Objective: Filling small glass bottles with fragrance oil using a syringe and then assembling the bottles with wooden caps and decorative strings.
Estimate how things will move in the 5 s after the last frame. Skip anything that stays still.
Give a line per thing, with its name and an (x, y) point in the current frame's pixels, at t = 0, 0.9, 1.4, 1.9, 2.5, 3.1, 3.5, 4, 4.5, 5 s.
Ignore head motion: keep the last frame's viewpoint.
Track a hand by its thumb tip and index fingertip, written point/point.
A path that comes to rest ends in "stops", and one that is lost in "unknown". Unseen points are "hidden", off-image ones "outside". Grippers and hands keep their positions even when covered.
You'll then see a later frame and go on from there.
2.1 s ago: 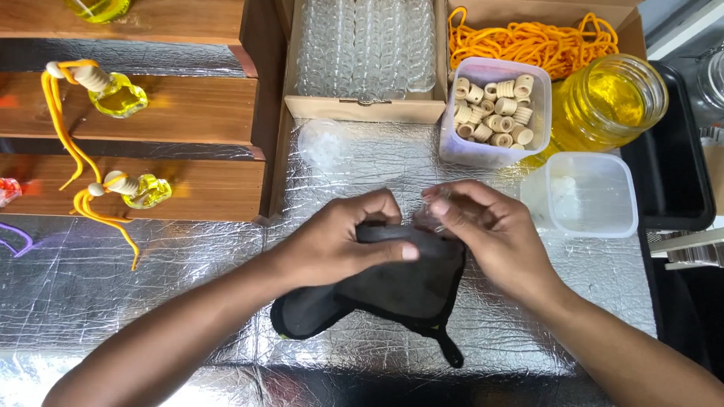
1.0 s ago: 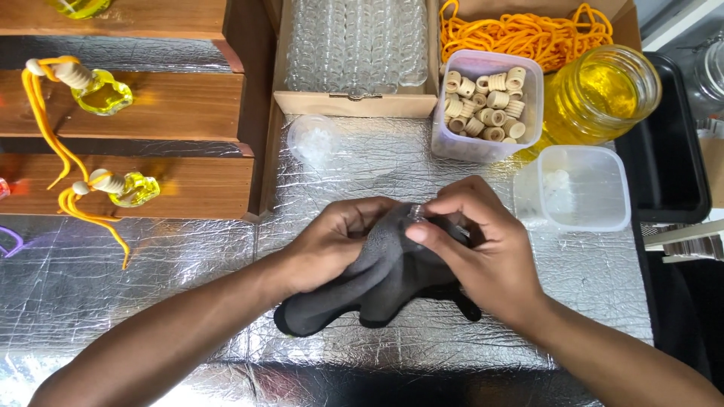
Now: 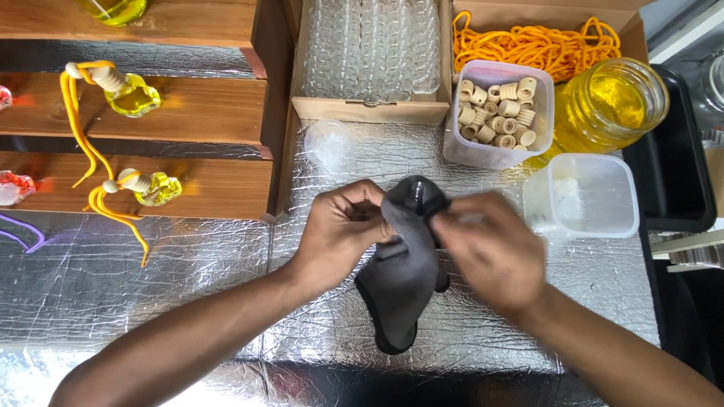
black cloth: (404, 262) (398, 281) (410, 272) (397, 284) (408, 279) (390, 276) (399, 287) (391, 285) (382, 292) (383, 288)
small clear glass bottle: (419, 198) (428, 217) (434, 229) (430, 246) (424, 233) (422, 235) (428, 233) (418, 243) (415, 262) (420, 258)
left hand: (408, 224)/(404, 212) (420, 239)/(412, 252) (399, 231)/(417, 240) (397, 253)/(415, 238) (404, 236)/(419, 244) (402, 221)/(416, 223) (407, 243)/(425, 242) (404, 233)/(422, 241) (394, 244)/(417, 249) (393, 249)/(423, 238)
right hand: (437, 234)/(435, 232) (443, 219)/(430, 197) (462, 229)/(453, 208) (442, 257)/(430, 229) (461, 234)/(443, 224) (430, 255)/(425, 218) (448, 241)/(443, 223) (445, 250)/(439, 227) (444, 262)/(429, 242) (446, 253)/(433, 232)

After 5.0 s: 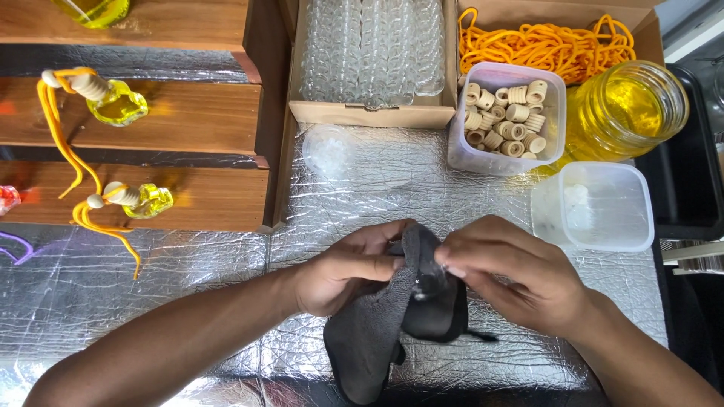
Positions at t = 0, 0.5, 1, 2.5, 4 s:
black cloth: (387, 311) (378, 297) (395, 269) (385, 316) (383, 323)
small clear glass bottle: (428, 279) (429, 250) (482, 249) (425, 255) hidden
left hand: (398, 270)/(430, 255) (411, 242)/(411, 234) (393, 227)/(411, 218) (399, 244)/(402, 254) (414, 253)/(439, 265)
right hand: (455, 273)/(442, 252) (420, 285)/(439, 228) (472, 268)/(527, 226) (429, 289)/(429, 242) (447, 268)/(438, 243)

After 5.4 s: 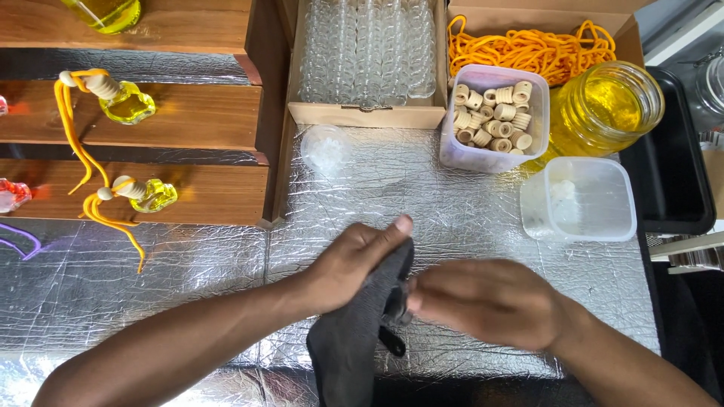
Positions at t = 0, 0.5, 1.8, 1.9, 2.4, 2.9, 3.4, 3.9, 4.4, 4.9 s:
black cloth: (360, 326) (402, 278) (382, 304) (391, 299) (415, 285) (413, 313) (376, 261) (381, 257) (371, 278) (424, 264)
small clear glass bottle: (400, 301) (426, 214) hidden hidden (454, 219) (488, 243) (454, 237) (423, 271) (430, 242) hidden
left hand: (400, 228)/(403, 290) (376, 214)/(415, 221) (393, 216)/(406, 278) (388, 216)/(403, 269) (383, 209)/(366, 202) (371, 280)/(403, 276) (367, 245)/(353, 223) (359, 224)/(344, 199) (354, 246)/(356, 227) (389, 238)/(394, 166)
right hand: (416, 307)/(424, 316) (446, 231)/(447, 211) (422, 267)/(418, 244) (426, 259)/(426, 242) (466, 225)/(465, 205) (528, 237)/(510, 215) (475, 241)/(471, 232) (447, 264)/(436, 257) (452, 251)/(435, 241) (452, 266)/(420, 225)

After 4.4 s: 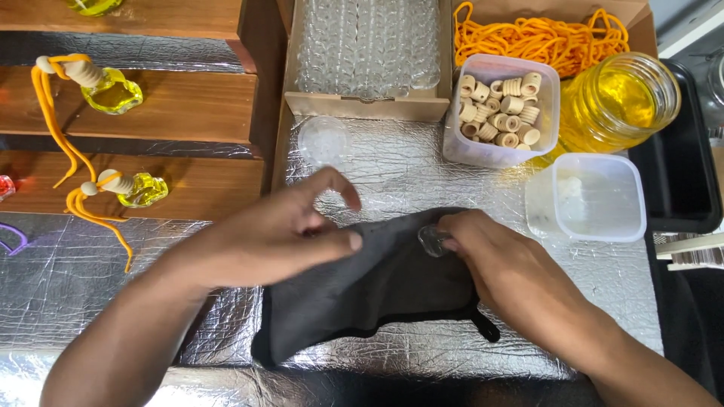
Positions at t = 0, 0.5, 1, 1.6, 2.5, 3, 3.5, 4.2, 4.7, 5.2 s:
black cloth: (373, 280) (430, 267) (428, 262) (398, 252) (440, 270) (263, 316) (242, 310) stops
small clear glass bottle: (433, 240) hidden hidden (422, 270) (478, 191) (448, 206) (455, 208) (424, 206) (418, 210) (420, 212)
left hand: (355, 245)/(357, 225) (392, 238)/(398, 161) (433, 303)/(403, 193) (337, 235)/(335, 187) (385, 307)/(443, 275) (269, 387)/(269, 320) (475, 221)/(481, 158) (410, 207)/(421, 183) (416, 218)/(422, 196) (424, 234)/(421, 186)
right hand: (456, 250)/(439, 239) (456, 265)/(423, 222) (437, 248)/(441, 229) (459, 264)/(427, 251) (506, 197)/(507, 178) (471, 212)/(458, 191) (471, 206)/(453, 193) (440, 213)/(441, 187) (437, 227)/(436, 198) (444, 229)/(462, 190)

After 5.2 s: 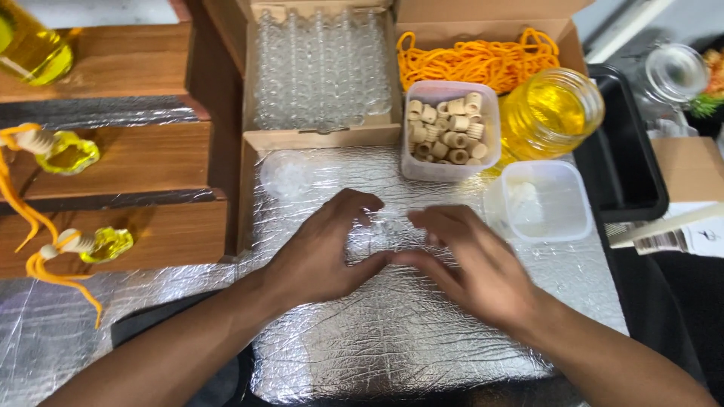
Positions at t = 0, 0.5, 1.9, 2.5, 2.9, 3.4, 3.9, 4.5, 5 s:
plastic syringe: hidden hidden (643, 69) (599, 71) (582, 71) (580, 76) (577, 76) (578, 76) (583, 69)
left hand: (387, 253)/(380, 208) (382, 291)/(396, 299) (637, 91)/(633, 74) (596, 81)/(595, 61) (593, 73)/(609, 46) (583, 86)/(590, 66) (582, 82)/(592, 64) (576, 86)/(585, 68) (577, 84)/(587, 61)
right hand: (403, 247)/(413, 209) (570, 219)/(516, 201) (657, 62)/(662, 45) (621, 41)/(613, 39) (605, 44)/(593, 37) (595, 60)/(607, 49) (599, 53)/(598, 47) (608, 49)/(607, 44) (637, 35)/(616, 28)

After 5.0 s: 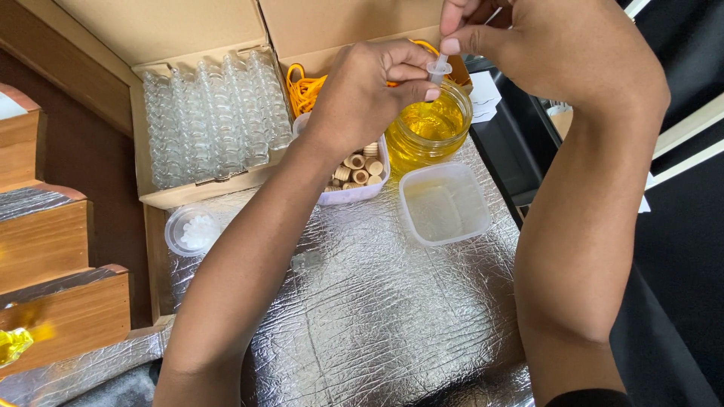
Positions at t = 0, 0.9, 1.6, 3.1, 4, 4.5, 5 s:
small clear glass bottle: (305, 261) (305, 261) (305, 261) (305, 261) (317, 235) (419, 59) (406, 67)
plastic syringe: (436, 77) (439, 68) (438, 64) (478, 65) (471, 60) (490, 25) (463, 58)
left hand: (437, 90)/(440, 68) (435, 92)/(439, 64) (435, 90)/(442, 66) (448, 71)/(456, 92) (311, 265)/(299, 244) (429, 76)/(426, 61) (413, 79)/(402, 57)
right hand: (467, 40)/(446, 38) outside outside (489, 67)/(482, 15) (471, 45)/(484, 50) (494, 5)/(508, 3) (470, 46)/outside

